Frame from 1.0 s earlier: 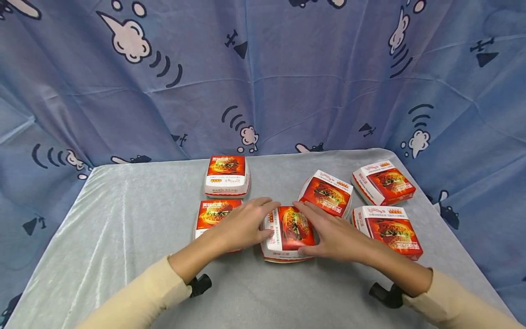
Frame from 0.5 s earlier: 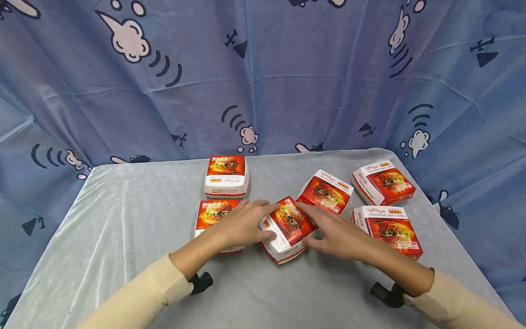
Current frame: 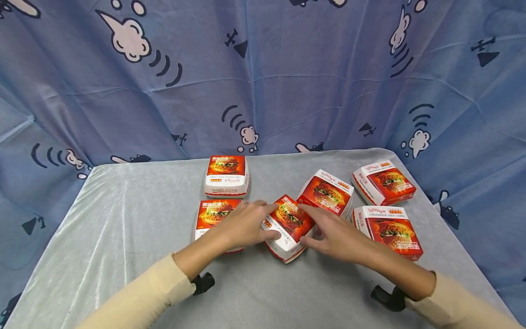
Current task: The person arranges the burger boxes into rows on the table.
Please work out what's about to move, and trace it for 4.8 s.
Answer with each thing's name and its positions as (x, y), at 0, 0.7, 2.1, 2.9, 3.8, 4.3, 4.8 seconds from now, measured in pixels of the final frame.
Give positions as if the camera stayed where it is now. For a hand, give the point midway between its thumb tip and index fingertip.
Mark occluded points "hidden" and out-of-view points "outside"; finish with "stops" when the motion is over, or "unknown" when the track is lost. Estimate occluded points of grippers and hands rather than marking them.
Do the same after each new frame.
left hand: (288, 220) (284, 214) (283, 216) (283, 216) (285, 201) (283, 180) (280, 168)
right hand: (308, 221) (305, 216) (307, 210) (306, 210) (322, 194) (339, 186) (341, 186)

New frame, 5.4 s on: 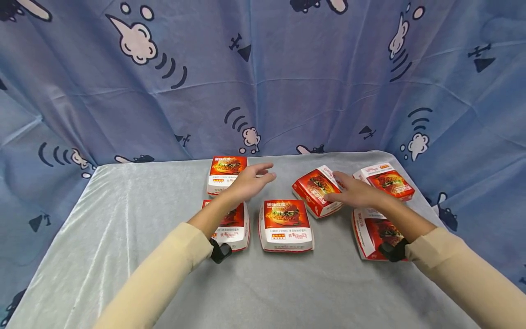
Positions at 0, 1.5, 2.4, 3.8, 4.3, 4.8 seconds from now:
red and white burger box: (319, 191) (298, 175) (292, 175) stops
left hand: (284, 169) (295, 201) (295, 185) (289, 174) (291, 177) (291, 180)
right hand: (336, 183) (315, 169) (309, 168) stops

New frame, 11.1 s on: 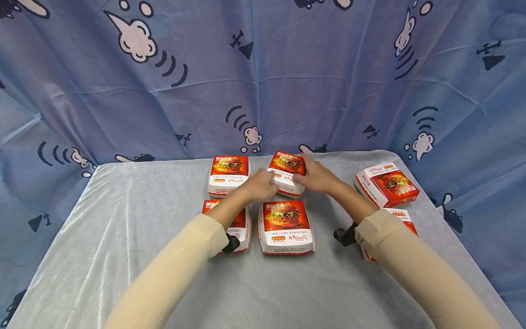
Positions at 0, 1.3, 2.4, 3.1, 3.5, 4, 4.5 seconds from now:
red and white burger box: (390, 235) (390, 235) (390, 235) (390, 235) (390, 235) (387, 235) (375, 233)
left hand: (285, 181) (284, 180) (312, 183) (334, 207) (341, 213) (350, 220) (358, 230)
right hand: (306, 163) (302, 166) (344, 157) (395, 190) (402, 203) (395, 211) (384, 209)

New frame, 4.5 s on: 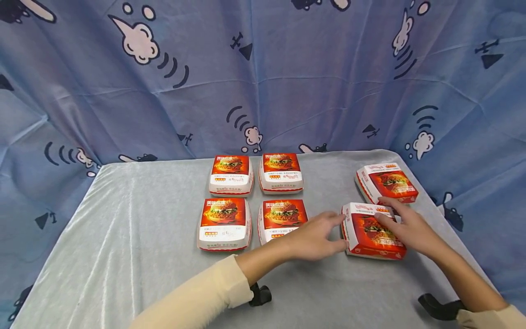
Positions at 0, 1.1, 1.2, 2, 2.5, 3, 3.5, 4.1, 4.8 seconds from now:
red and white burger box: (373, 230) (353, 223) (353, 223) (352, 223) (351, 222) (351, 223) (352, 222) (351, 218) (350, 215)
left hand: (356, 228) (359, 242) (358, 243) (363, 245) (365, 234) (362, 232) (362, 236) (360, 232) (355, 235)
right hand: (383, 208) (361, 199) (361, 199) (367, 205) (363, 202) (360, 200) (371, 203) (367, 205) (366, 203)

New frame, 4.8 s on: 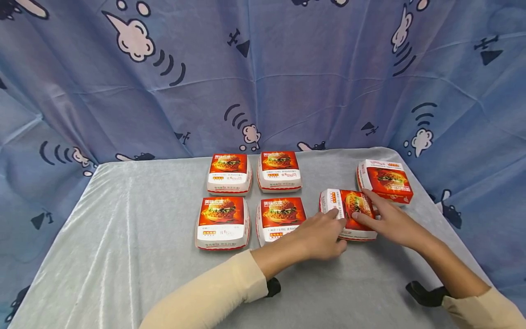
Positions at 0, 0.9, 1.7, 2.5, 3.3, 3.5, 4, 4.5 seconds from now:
left hand: (354, 233) (360, 231) (346, 219) (347, 226) (346, 225) (347, 226) stops

